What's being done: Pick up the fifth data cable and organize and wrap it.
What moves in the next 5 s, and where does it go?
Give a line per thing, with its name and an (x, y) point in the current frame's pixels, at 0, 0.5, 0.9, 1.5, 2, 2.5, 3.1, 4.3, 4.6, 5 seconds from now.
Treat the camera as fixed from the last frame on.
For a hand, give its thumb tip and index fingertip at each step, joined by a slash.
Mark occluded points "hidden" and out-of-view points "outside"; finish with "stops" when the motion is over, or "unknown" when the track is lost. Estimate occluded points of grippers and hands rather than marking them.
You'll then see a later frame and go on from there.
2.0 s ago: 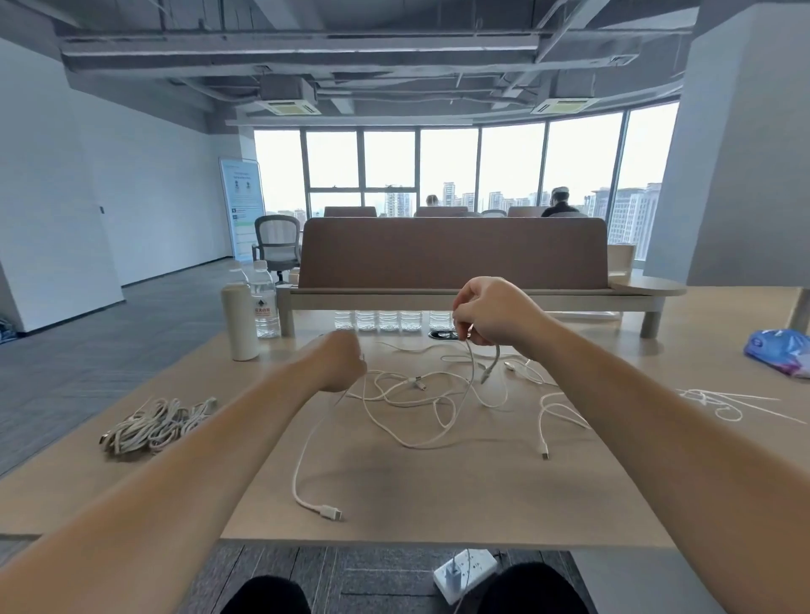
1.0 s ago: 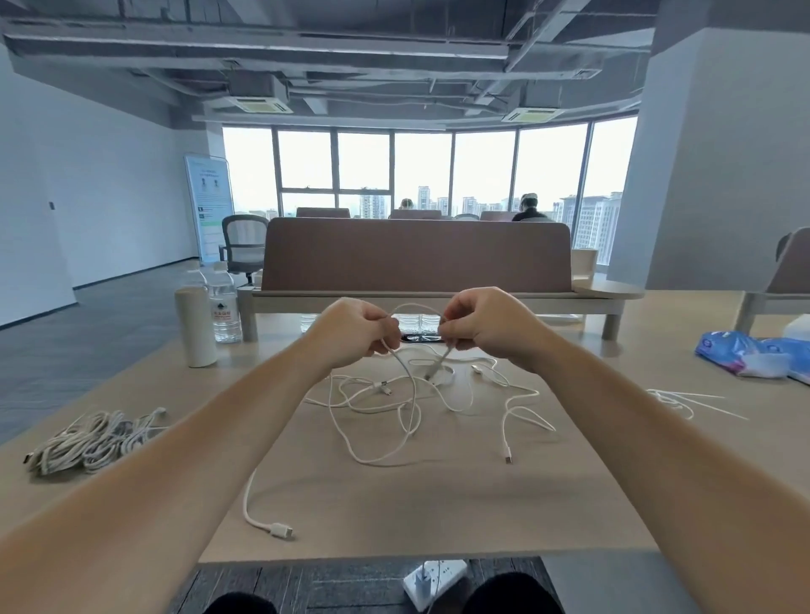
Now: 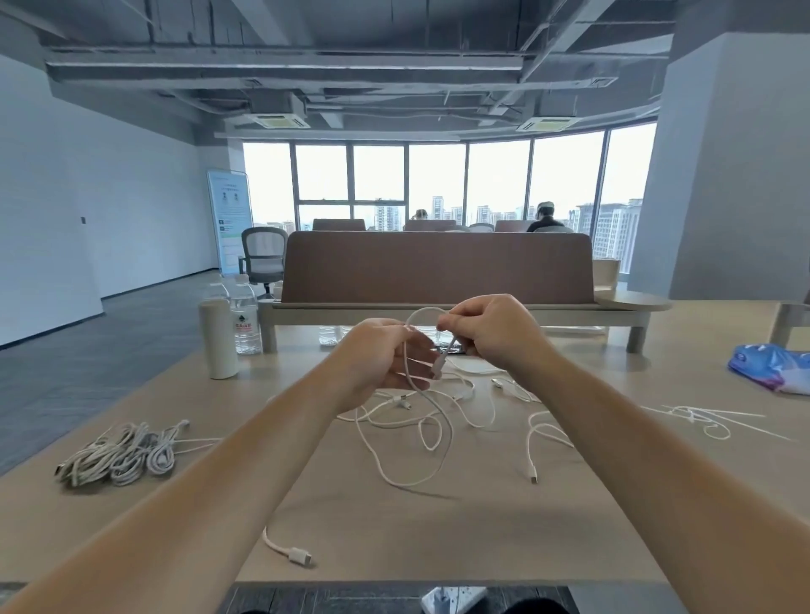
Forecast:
white data cable: (405, 485) (416, 493) (416, 497) (441, 472) (459, 475) (494, 455) (491, 444) (474, 412) (467, 416) (458, 410)
left hand: (415, 336)/(429, 351) (420, 342)/(443, 359) (426, 345)/(442, 356) (378, 330)/(390, 335) (390, 347)/(395, 350) (384, 331)/(415, 379) (402, 346)/(427, 380) (371, 324)/(406, 355) (362, 325)/(398, 353) (367, 332)/(394, 356)
right hand: (437, 316)/(440, 331) (432, 326)/(439, 338) (437, 321)/(444, 334) (422, 364)/(415, 378) (416, 337)/(421, 339) (421, 346)/(427, 364) (423, 345)/(430, 363) (445, 353)/(440, 356) (433, 349)/(433, 356) (423, 341)/(426, 347)

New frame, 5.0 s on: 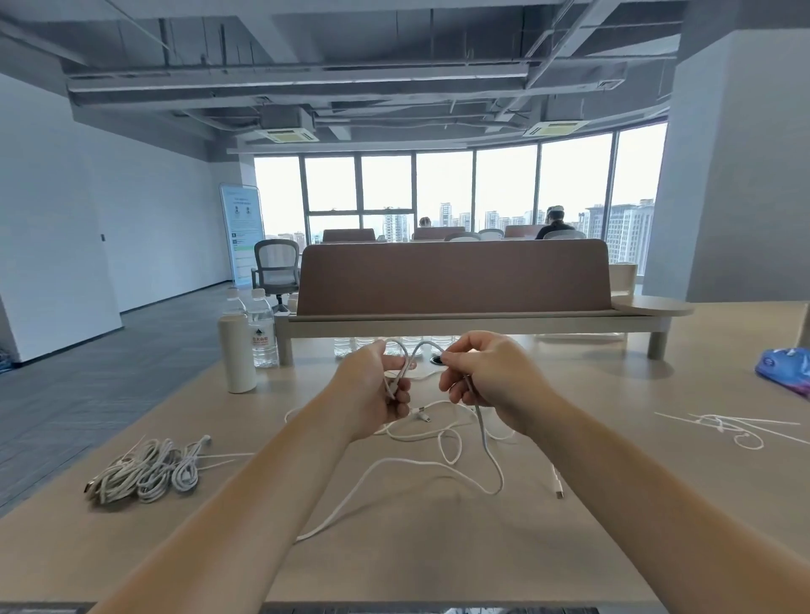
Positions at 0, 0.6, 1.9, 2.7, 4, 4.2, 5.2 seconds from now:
white data cable: (481, 424) (412, 381) (397, 374) (399, 392) (406, 385) (407, 388) (396, 396)
left hand: (386, 346)/(414, 369) (400, 355)/(418, 373) (387, 344)/(411, 365) (399, 357)/(418, 387) (398, 350)/(418, 380) (403, 359)/(418, 385) (403, 360)/(408, 378)
right hand: (444, 355)/(447, 360) (424, 361)/(425, 366) (414, 408)/(421, 426) (434, 388)/(448, 404) (456, 347)/(464, 355) (444, 345)/(452, 355) (415, 385)/(397, 392)

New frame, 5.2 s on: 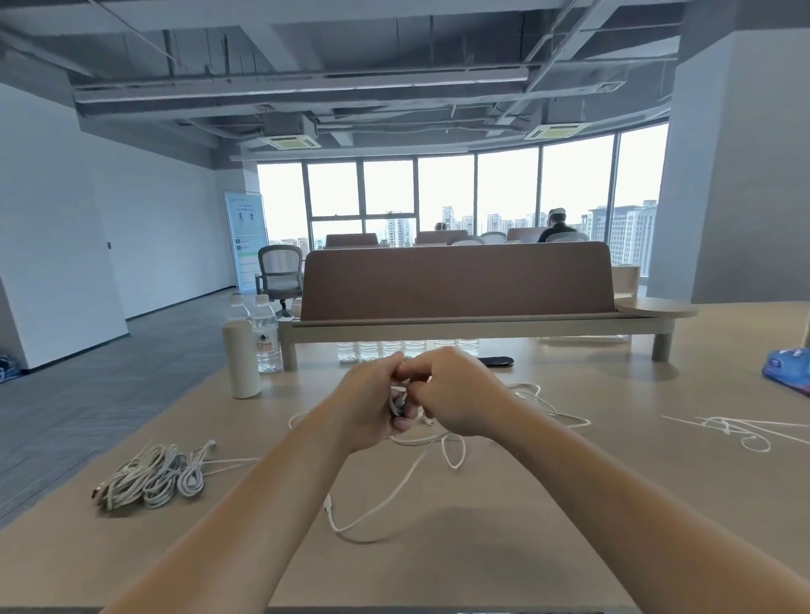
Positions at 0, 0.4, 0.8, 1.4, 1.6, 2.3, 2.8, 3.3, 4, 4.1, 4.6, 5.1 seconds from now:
white data cable: (399, 400) (389, 375) (368, 359) (397, 382) (403, 388) (388, 382) (403, 389) (396, 382) (402, 394) (403, 394) (401, 407) (389, 384)
left hand: (405, 364)/(410, 382) (376, 343)/(403, 368) (362, 338)/(373, 340) (393, 345)/(416, 378) (401, 352)/(426, 389) (388, 348)/(407, 382) (403, 356)/(425, 395) (393, 349)/(414, 383) (407, 366)/(417, 394) (407, 365)/(418, 395) (409, 360)/(414, 391) (386, 350)/(406, 386)
right hand: (418, 389)/(400, 397) (414, 396)/(416, 408) (409, 403)/(407, 434) (426, 395)/(429, 416) (425, 389)/(436, 408) (432, 389)/(440, 402) (445, 376)/(448, 389) (454, 370)/(458, 375) (425, 365)/(410, 380) (424, 361)/(410, 367) (427, 391)/(408, 399) (427, 399)/(427, 406)

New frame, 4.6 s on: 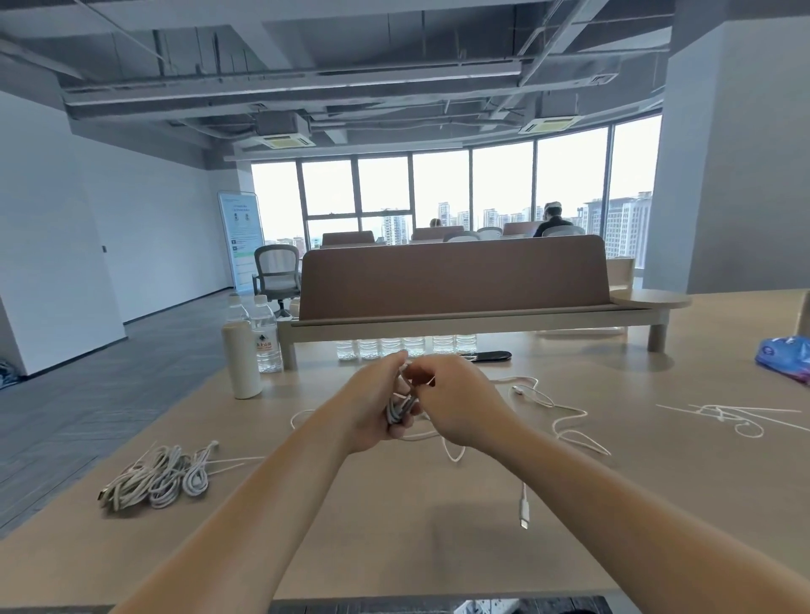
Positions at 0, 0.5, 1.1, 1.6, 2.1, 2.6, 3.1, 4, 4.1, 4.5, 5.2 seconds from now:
white data cable: (401, 403) (389, 381) (383, 374) (401, 391) (400, 386) (400, 392) (383, 381) (397, 399) (398, 398) (394, 402) (406, 386)
left hand: (408, 356)/(413, 387) (385, 347)/(406, 382) (372, 341)/(406, 371) (403, 356)/(420, 390) (399, 351)/(415, 385) (402, 358)/(415, 393) (384, 346)/(399, 376) (400, 353)/(416, 383) (402, 354)/(418, 381) (399, 353)/(417, 378) (401, 356)/(431, 391)
right hand: (426, 386)/(407, 395) (426, 394)/(427, 401) (418, 408)/(422, 418) (426, 399)/(431, 417) (424, 403)/(435, 412) (447, 371)/(445, 391) (458, 387)/(456, 392) (406, 369)/(409, 372) (406, 369)/(414, 367) (402, 366)/(399, 374) (425, 361)/(414, 351)

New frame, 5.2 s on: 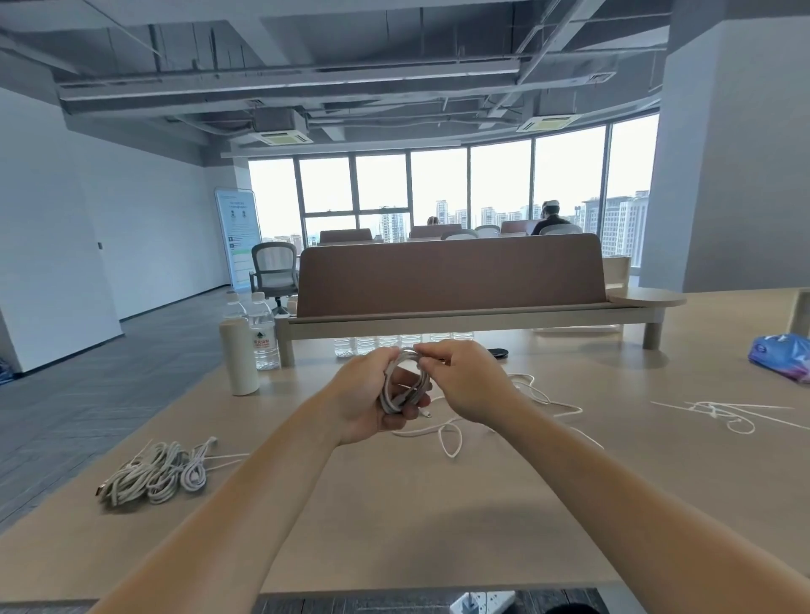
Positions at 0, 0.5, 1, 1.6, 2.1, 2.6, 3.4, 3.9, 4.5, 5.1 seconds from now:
white data cable: (404, 382) (418, 389) (465, 382) (615, 383) (674, 387) (696, 393) (547, 339) (408, 327) stops
white zip tie: hidden hidden hidden hidden hidden (744, 401) (600, 323) (428, 333) stops
left hand: (398, 352)/(428, 387) (418, 356)/(438, 391) (460, 353)/(479, 385) (604, 358)/(617, 388) (661, 365)/(678, 389) (682, 370)/(702, 396) (532, 320)/(554, 343) (393, 311)/(415, 326) stops
right hand: (423, 357)/(411, 348) (437, 361)/(420, 353) (487, 358)/(476, 359) (662, 357)/(646, 364) (752, 416)/(742, 417) (754, 415)/(751, 420) (599, 333)/(595, 342) (435, 342)/(428, 340) (446, 330)/(442, 337) (444, 333)/(443, 342)

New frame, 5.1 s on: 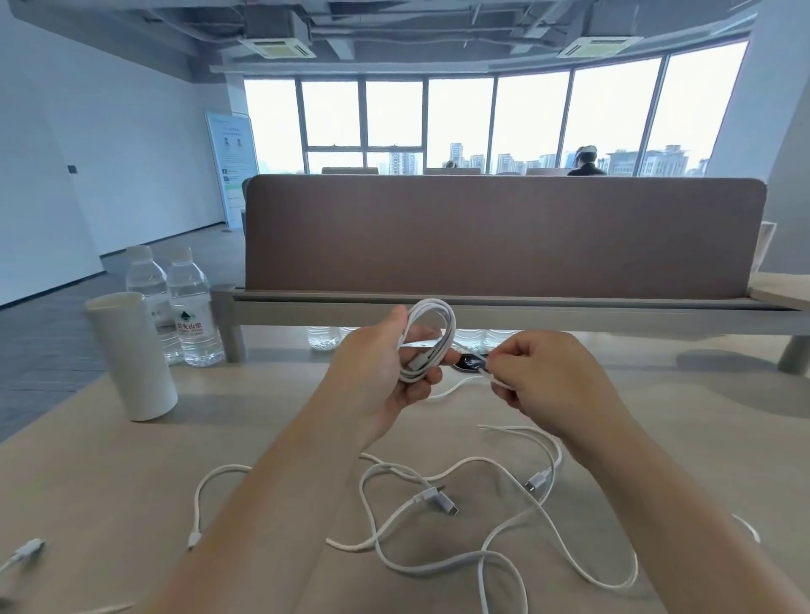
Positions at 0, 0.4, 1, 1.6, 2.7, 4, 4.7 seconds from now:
white data cable: (427, 341) (405, 342) (455, 368) (437, 355) (460, 368) stops
white zip tie: (471, 356) (463, 343) (458, 362) (429, 344) (437, 321) (471, 329) (474, 345)
left hand: (404, 308)/(439, 336) (381, 311)/(413, 339) (440, 330)/(463, 359) (420, 324)/(446, 344) (443, 333)/(473, 352) (449, 334)/(469, 355) (450, 340)/(466, 374)
right hand: (498, 365)/(496, 384) (502, 364)/(509, 387) (472, 372)/(470, 398) (464, 387)/(462, 394) (474, 384)/(478, 396) (460, 364)/(470, 386) (475, 347)/(479, 376)

